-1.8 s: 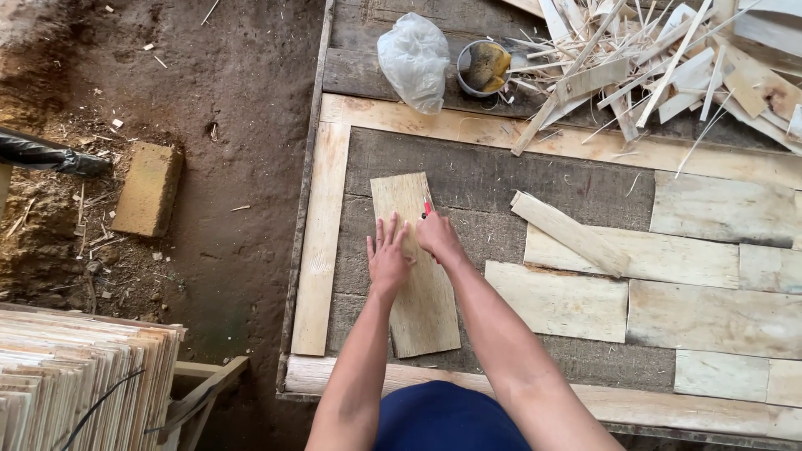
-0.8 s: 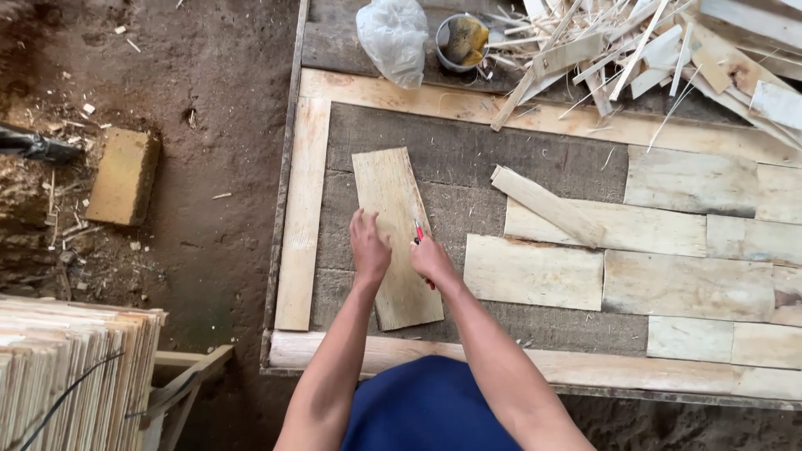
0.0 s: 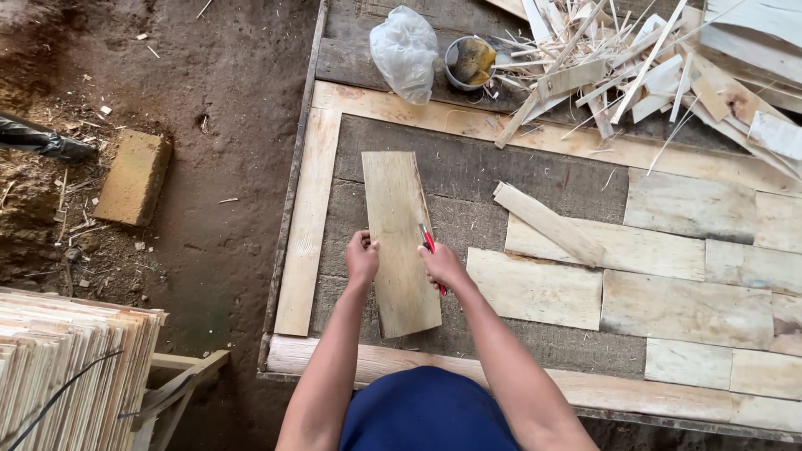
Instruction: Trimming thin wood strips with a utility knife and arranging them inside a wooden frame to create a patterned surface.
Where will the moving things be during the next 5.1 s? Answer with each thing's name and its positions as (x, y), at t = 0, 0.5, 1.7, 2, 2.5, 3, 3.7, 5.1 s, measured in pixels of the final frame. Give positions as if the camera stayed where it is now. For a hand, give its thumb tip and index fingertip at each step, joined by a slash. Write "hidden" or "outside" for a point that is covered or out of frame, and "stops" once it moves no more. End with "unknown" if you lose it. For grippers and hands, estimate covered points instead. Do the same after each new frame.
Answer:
red utility knife: (431, 247) (424, 207) (436, 257) (441, 275) (447, 298) (458, 314) (453, 244) (448, 266)
wide pale wood veneer strip: (401, 243) (402, 212) (400, 210) (401, 209) (402, 208) (398, 208) (399, 212) (401, 215)
narrow tapered wood offcut: hidden hidden hidden (434, 205) (434, 205) (434, 205) (438, 207) (633, 40)
left hand: (377, 243)/(375, 234) (395, 230)/(391, 205) (413, 245)/(407, 211) (415, 244)/(408, 211) (416, 243)/(408, 211) (416, 243)/(408, 211) (409, 242)/(409, 212) (405, 264)/(378, 244)
right hand: (422, 250)/(424, 261) (417, 214)/(421, 230) (426, 263)/(433, 273) (431, 282)/(436, 292) (440, 303)/(445, 313) (446, 324)/(454, 341) (437, 263)/(451, 259) (436, 276)/(438, 273)

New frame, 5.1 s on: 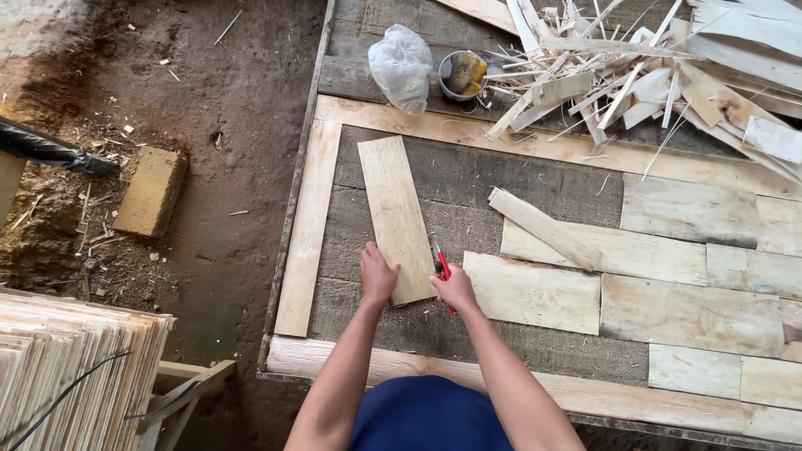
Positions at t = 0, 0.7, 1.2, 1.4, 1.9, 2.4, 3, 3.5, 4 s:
wide pale wood veneer strip: (397, 219) (400, 218) (402, 226) (400, 228) (396, 231) (386, 201) (393, 236) stops
left hand: (401, 267)/(375, 247) (390, 269)/(375, 257) (387, 281)/(378, 273) (385, 283)/(376, 277) (383, 289)/(375, 283) (391, 278)/(387, 272) (385, 284)/(370, 273) (381, 283)/(368, 273) (382, 272)/(373, 252)
right hand: (431, 279)/(434, 276) (439, 283)/(444, 278) (434, 289)/(439, 280) (432, 292)/(437, 283) (434, 293)/(438, 284) (426, 283)/(435, 278) (423, 285)/(430, 281) (421, 283)/(427, 278) (426, 260)/(434, 268)

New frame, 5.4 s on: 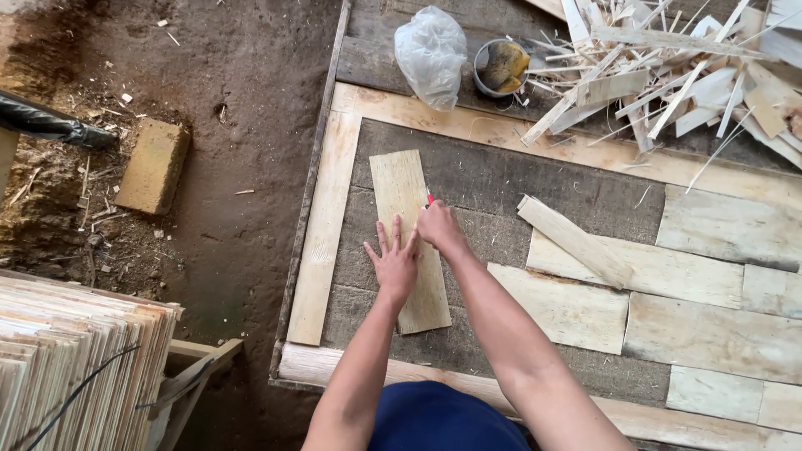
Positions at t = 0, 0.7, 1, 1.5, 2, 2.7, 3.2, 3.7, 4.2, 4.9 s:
red utility knife: (430, 200) (437, 237) (438, 236) (438, 219) (436, 228) (443, 260) (442, 258) (444, 272) (446, 285) (451, 300)
left hand: (422, 257)/(417, 229) (420, 256)/(419, 226) (424, 263)/(426, 233) (427, 265)/(425, 234) (427, 266)/(424, 236) (425, 265)/(425, 236) (425, 286)/(430, 252) (426, 283)/(429, 250) (431, 283)/(431, 253) (434, 299)/(436, 266)
right hand: (420, 215)/(433, 217) (425, 251)/(439, 252) (422, 252)/(437, 254) (434, 232)/(443, 231) (423, 242)/(436, 243) (435, 270)/(448, 271) (434, 270)/(445, 271) (434, 287)/(446, 285) (439, 299)/(451, 298) (443, 313)/(454, 309)

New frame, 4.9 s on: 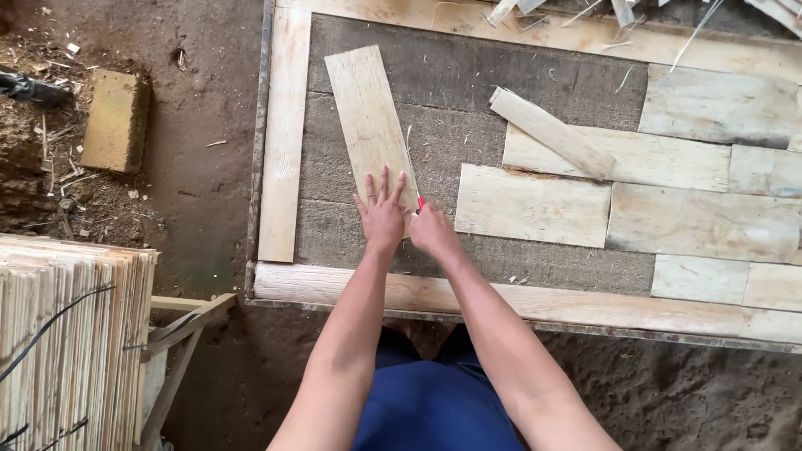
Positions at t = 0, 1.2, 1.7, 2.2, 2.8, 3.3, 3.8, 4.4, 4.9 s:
red utility knife: (421, 204) (448, 228) (443, 205) (434, 223) (434, 216) (435, 231) (468, 207) (440, 199) (439, 173)
wide pale wood veneer strip: (373, 143) (373, 149) (374, 152) (377, 154) (376, 151) (380, 167) (385, 140) (387, 169) (379, 168)
thin curved wood sliver: (412, 169) (412, 169) (419, 169) (524, 81) stops
left hand: (407, 209)/(405, 174) (391, 224)/(378, 184) (384, 255)/(369, 213) (380, 253)/(368, 220) (363, 253)/(374, 233) (352, 234)/(350, 203) (364, 148)/(352, 135) (369, 145)/(345, 115) (371, 154)/(359, 123)
right hand: (412, 216)/(426, 215) (435, 242)/(444, 246) (429, 218)/(437, 220) (415, 235)/(422, 235) (413, 232)/(425, 227) (417, 241)/(423, 232) (440, 207)/(450, 205) (418, 211)/(423, 200) (419, 184)/(425, 180)

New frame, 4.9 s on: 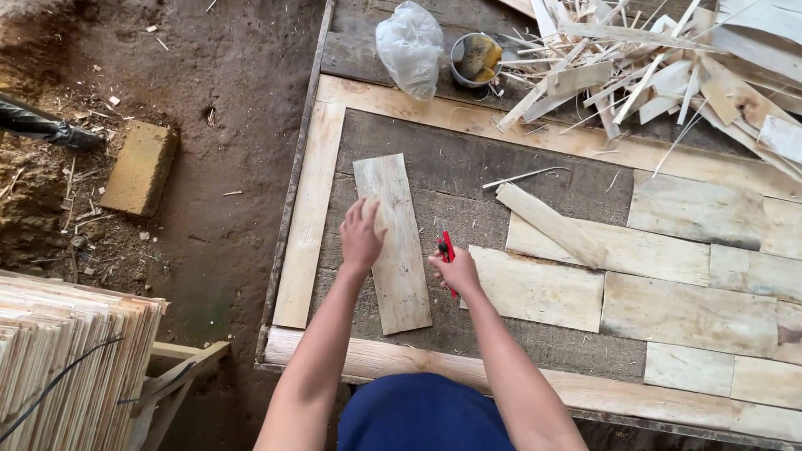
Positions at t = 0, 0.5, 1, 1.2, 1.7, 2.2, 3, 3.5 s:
red utility knife: (447, 252) (420, 190) (408, 165) (408, 162) (408, 164) (409, 171) (412, 199) (417, 220)
left hand: (386, 230)/(378, 203) (403, 235)/(397, 201) (404, 234)/(397, 199) (404, 234)/(398, 198) (405, 234)/(399, 199) (405, 232)/(399, 198) (402, 234)/(398, 199) (402, 228)/(398, 196)
right hand: (428, 261)/(434, 257) (411, 200)/(420, 206) (399, 176)/(411, 179) (398, 172)/(410, 176) (400, 176)/(414, 179) (400, 184)/(415, 187) (397, 214)/(412, 216) (407, 228)/(426, 221)

